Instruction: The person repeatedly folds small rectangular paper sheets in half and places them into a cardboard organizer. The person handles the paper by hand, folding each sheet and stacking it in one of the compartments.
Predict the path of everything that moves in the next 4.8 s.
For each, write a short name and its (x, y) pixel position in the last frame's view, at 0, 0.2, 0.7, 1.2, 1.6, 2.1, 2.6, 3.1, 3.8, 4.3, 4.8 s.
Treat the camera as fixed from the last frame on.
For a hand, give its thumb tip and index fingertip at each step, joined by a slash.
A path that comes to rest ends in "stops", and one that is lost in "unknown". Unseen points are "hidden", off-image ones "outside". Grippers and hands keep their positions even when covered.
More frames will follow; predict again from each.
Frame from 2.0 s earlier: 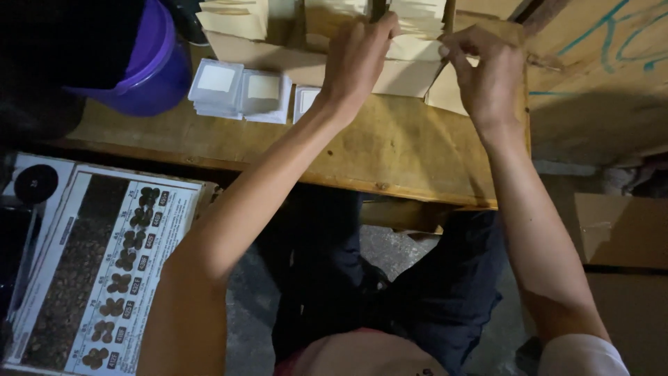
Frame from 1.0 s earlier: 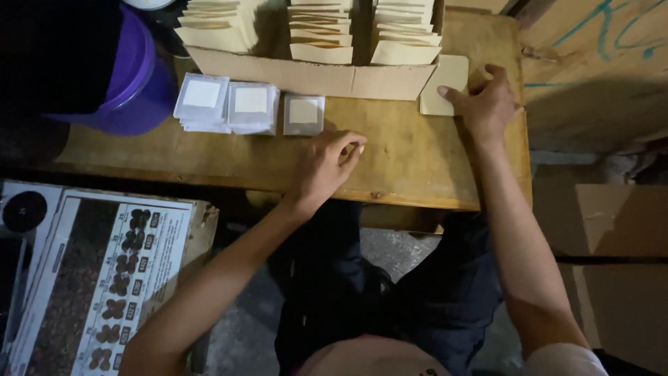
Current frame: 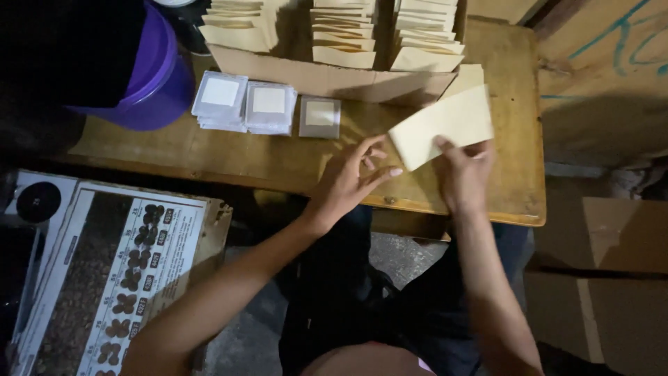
tan paper envelope: (443, 126) (389, 129) (371, 127) (376, 130) (376, 132) (374, 131) (383, 130) (396, 136) (406, 134) (364, 155) (256, 94)
left hand: (396, 168)/(383, 138) (359, 141)/(352, 157) (340, 112)/(338, 130) (342, 113)/(343, 131) (342, 117)/(344, 133) (340, 117)/(344, 132) (349, 123)/(348, 134) (362, 131)/(362, 132) (359, 133)/(366, 128) (379, 158)/(339, 108) (259, 106)/(212, 94)
right hand: (427, 129)/(457, 111) (390, 135)/(406, 120) (397, 140)/(419, 120) (398, 141)/(423, 135) (395, 142)/(416, 135) (399, 138)/(404, 134) (401, 143)/(408, 141) (419, 136)/(411, 123) (441, 137)/(432, 118) (357, 213)/(369, 172) (382, 154)/(372, 147)

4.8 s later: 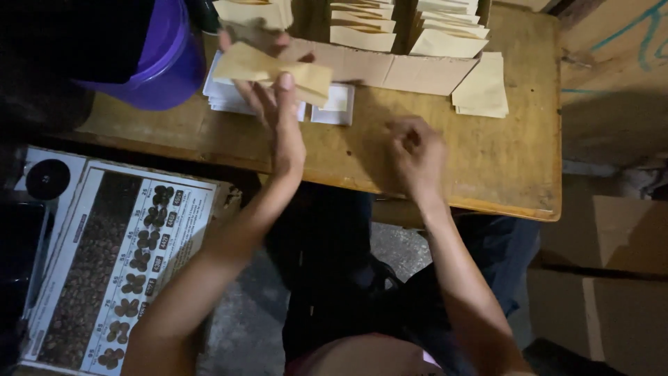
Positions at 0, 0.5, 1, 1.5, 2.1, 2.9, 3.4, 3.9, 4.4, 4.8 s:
tan paper envelope: (273, 73) (266, 81) (258, 82) (311, 92) (337, 109) (331, 110) (338, 121) (385, 122) (403, 152) (408, 54)
white filter sachet: (335, 102) (332, 101) (356, 104) (404, 120) (396, 134) (402, 129) (386, 148) hidden hidden hidden
left hand: (279, 84)/(228, 72) (277, 91)/(222, 63) (264, 85)/(205, 65) (294, 66)/(262, 70) (349, 100)/(287, 80) (333, 102)/(291, 83) (343, 110)/(295, 97) (363, 121)/(321, 90) (394, 136)/(398, 129) (373, 50)/(375, 37)
right hand: (399, 141)/(389, 133) (329, 111)/(357, 91) (355, 115)/(364, 110) (395, 125)/(411, 117) (386, 132)/(390, 124) (401, 133)/(415, 126) (380, 151)/(385, 143) (401, 140)/(410, 142) (417, 149)/(418, 128) (428, 54)/(452, 66)

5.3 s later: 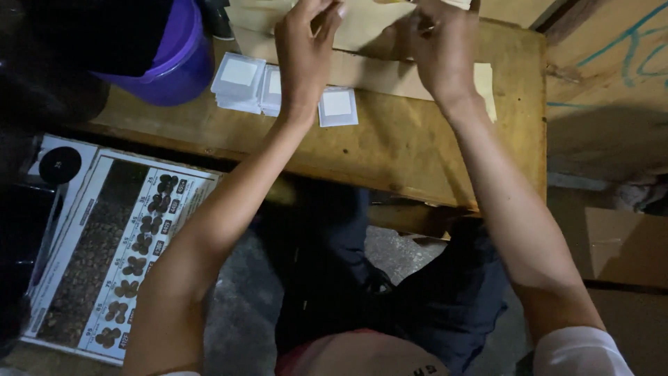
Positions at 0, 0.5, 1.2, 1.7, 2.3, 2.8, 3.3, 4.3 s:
tan paper envelope: (371, 25) (362, 35) (357, 42) stops
tan paper envelope: (483, 87) (483, 87) (483, 87) (471, 85) (520, 60) (396, 95) (365, 94) (368, 88)
left hand: (345, 5)/outside (340, 37)/(349, 26) (346, 82)/(350, 73) (365, 125)/(369, 114) (374, 128)/(378, 119) (369, 111)/(368, 104) (349, 92)/(343, 93) (349, 87)/(341, 106)
right hand: (421, 26)/(418, 35) (393, 36)/(383, 32) (554, 11)/(521, 50) (470, 98)/(503, 86) (512, 78)/(523, 76) (384, 122)/(397, 91) (385, 97)/(391, 98) (385, 101)/(389, 104)

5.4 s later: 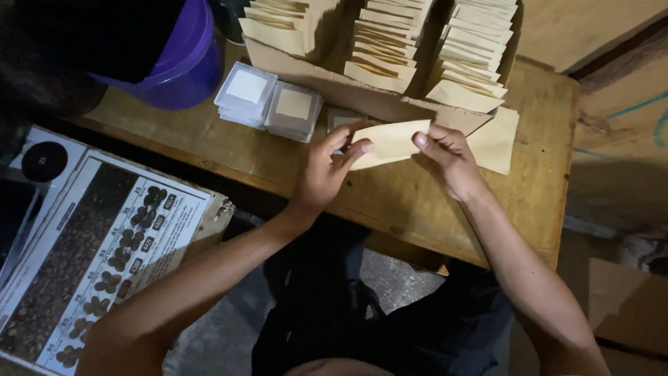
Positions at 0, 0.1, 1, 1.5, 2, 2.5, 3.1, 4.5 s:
tan paper envelope: (389, 143) (394, 140) (409, 128) (355, 140) (280, 107) (272, 106) (268, 105) (334, 137)
white filter sachet: (344, 120) (344, 120) (344, 120) (344, 120) (344, 120) (334, 134) (363, 137) (389, 174)
left hand: (374, 143)/(373, 138) (372, 144)/(368, 157) (373, 148)/(332, 94) (373, 158)/(322, 84) (300, 116)/(247, 91) (283, 109)/(231, 86) (266, 91)/(228, 75) (337, 135)/(297, 93)
right hand: (413, 138)/(401, 129) (421, 135)/(409, 129) (428, 157)/(429, 164) (376, 182)/(366, 152) (388, 150)/(380, 139) (328, 137)/(366, 125) (360, 144)/(379, 132) (381, 167)/(376, 160)

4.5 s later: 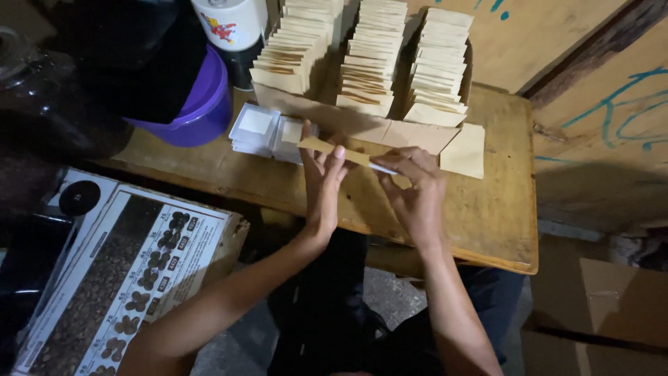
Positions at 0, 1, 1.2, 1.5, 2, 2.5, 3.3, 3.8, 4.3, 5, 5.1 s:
tan paper envelope: (336, 151) (344, 163) (345, 166) (346, 168) (379, 155) (376, 184) (383, 162) (290, 77) (272, 81) (278, 82) (278, 82)
white filter sachet: (383, 168) (366, 175) (366, 179) (363, 178) hidden hidden hidden hidden hidden hidden hidden
left hand: (340, 147)/(303, 122) (326, 144)/(325, 146) (328, 151)/(327, 154) (331, 153)/(331, 157) (355, 154)/(332, 141) (383, 176)/(384, 169) (361, 154)/(364, 146) (259, 58)/(256, 55) (240, 73)/(246, 70) (233, 90)/(236, 77) (238, 93)/(238, 82)
right hand: (376, 171)/(372, 164) (376, 180)/(383, 168) (369, 180)/(380, 167) (371, 182)/(382, 156) (408, 168)/(416, 140) (388, 196)/(395, 153) (393, 174)/(408, 162) (308, 80)/(317, 68) (299, 78)/(287, 82) (323, 67)/(317, 66) (363, 54)/(377, 91)

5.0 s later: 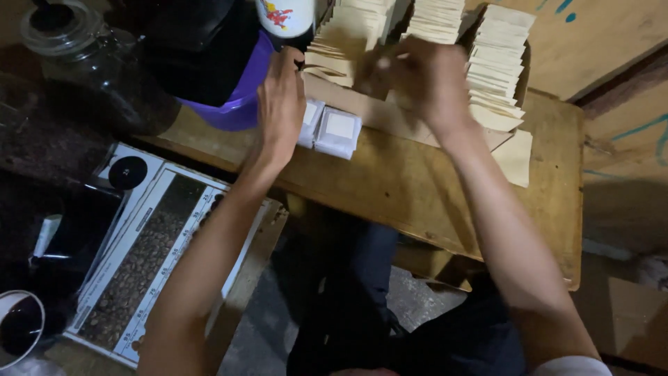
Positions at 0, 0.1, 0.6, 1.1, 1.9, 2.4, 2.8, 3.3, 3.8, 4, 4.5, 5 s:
tan paper envelope: (516, 158) (516, 158) (516, 158) (521, 151) (530, 156) (530, 160) (449, 146) (448, 168) (439, 151) (434, 145) (439, 145) (449, 141)
left hand: (294, 77)/(300, 63) (299, 80)/(303, 69) (424, 181)/(421, 172) (428, 183)/(430, 176) (423, 180)/(430, 174) (445, 183)/(438, 159) (421, 158)/(411, 160) (434, 155)/(427, 155) (425, 157)/(415, 143) (418, 144)/(408, 135) (412, 141)/(409, 139) (430, 150)/(415, 131)
right hand: (390, 59)/(384, 58) (438, 48)/(447, 87) (563, 146)/(569, 146) (514, 162)/(557, 150) (528, 158)/(561, 149) (512, 158)/(534, 149) (458, 136)/(466, 134) (503, 149)/(456, 138) (448, 156)/(462, 150) (458, 148)/(458, 151) (460, 149)/(468, 128) (471, 142)/(489, 131)

